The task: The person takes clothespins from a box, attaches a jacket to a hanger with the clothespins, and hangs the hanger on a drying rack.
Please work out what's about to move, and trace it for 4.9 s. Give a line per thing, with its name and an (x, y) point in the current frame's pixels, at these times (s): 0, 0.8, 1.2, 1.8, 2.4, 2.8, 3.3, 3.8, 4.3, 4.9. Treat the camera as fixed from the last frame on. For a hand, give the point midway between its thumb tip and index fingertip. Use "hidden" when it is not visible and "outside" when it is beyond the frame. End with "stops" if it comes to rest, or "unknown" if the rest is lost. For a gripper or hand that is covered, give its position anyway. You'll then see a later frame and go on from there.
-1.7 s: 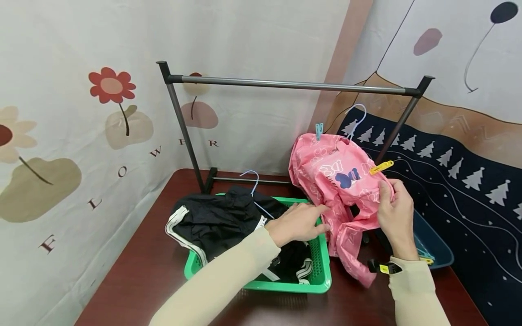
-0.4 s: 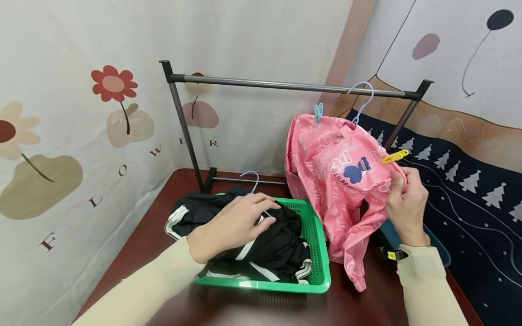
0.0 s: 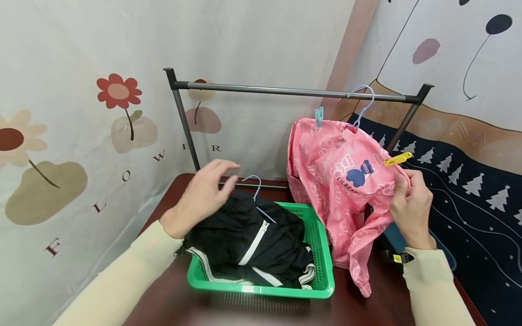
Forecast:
left hand: (231, 173) (180, 126) (183, 124) (185, 125) (184, 125) (185, 125) (185, 122) (184, 123) (184, 121) (184, 128)

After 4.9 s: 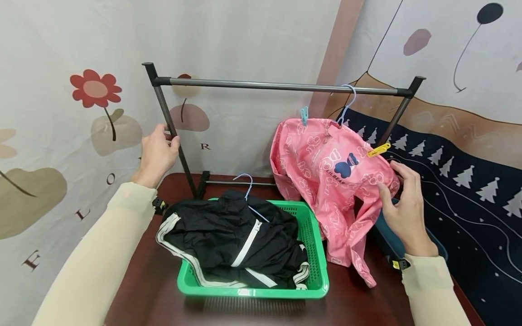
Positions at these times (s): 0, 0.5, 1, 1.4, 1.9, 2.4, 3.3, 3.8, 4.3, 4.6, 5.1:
black zip jacket on a hanger: (237, 241) (237, 241) (237, 241) (237, 241) (239, 241) (240, 240) (243, 234) (245, 233) stops
left hand: (166, 132) (164, 145) (185, 176) (197, 201) (196, 210) (195, 210) (192, 198) (198, 194) (202, 193) (187, 191) (196, 193)
right hand: (380, 174) (377, 181) (363, 188) (343, 199) (327, 208) (317, 215) (297, 224) (295, 222) (299, 211) (306, 208) (305, 210)

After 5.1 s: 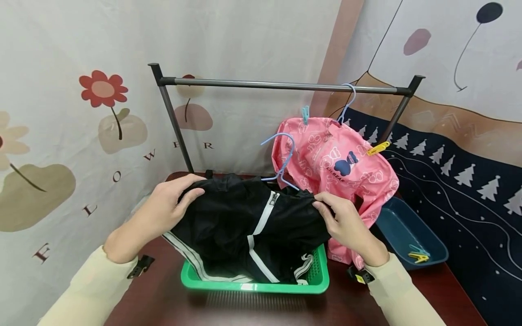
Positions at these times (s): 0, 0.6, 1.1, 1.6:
left hand: (199, 189) (193, 199) (192, 199) (184, 201)
right hand: (306, 207) (308, 210) (329, 212) (367, 202)

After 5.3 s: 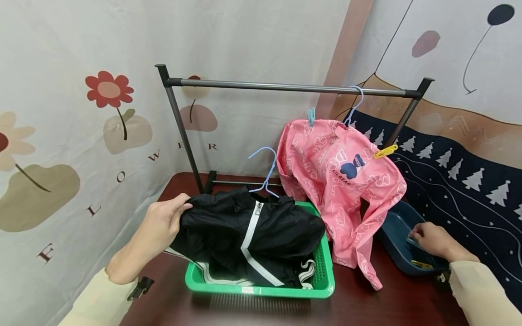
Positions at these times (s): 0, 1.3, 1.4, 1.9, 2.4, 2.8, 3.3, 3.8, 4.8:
light blue clothespin: (414, 242) (417, 217) (415, 215) (390, 208) (356, 213) (335, 215) (312, 214) (292, 210) (251, 196)
left hand: (184, 209) (184, 208) (184, 208) (184, 208) (186, 208) (189, 208) (189, 208) (192, 208) (194, 212)
right hand: (407, 238) (414, 213) (412, 210) (387, 209) (353, 215) (332, 218) (311, 217) (292, 211) (249, 192)

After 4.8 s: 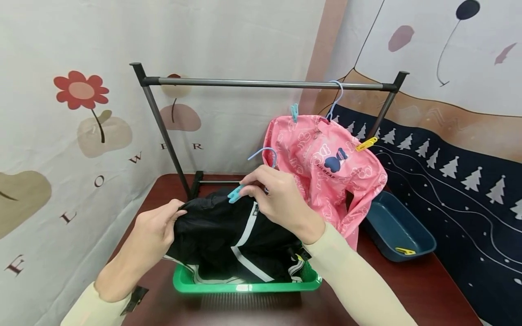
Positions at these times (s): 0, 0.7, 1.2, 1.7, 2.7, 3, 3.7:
light blue clothespin: (236, 194) (210, 205) (208, 207) (205, 200) (203, 202) stops
right hand: (233, 190) (201, 195) (191, 195) (198, 196) (243, 214) (262, 216) (328, 211)

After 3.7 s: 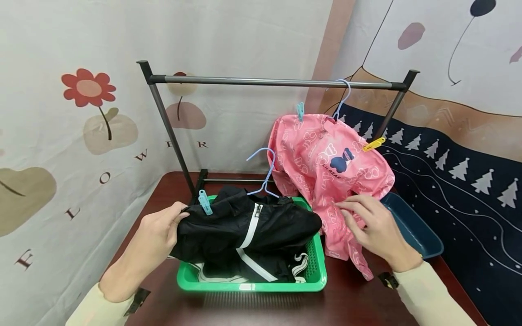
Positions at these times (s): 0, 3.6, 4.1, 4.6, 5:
yellow clothespin: (412, 254) (412, 254) (410, 252) (405, 243) (400, 236)

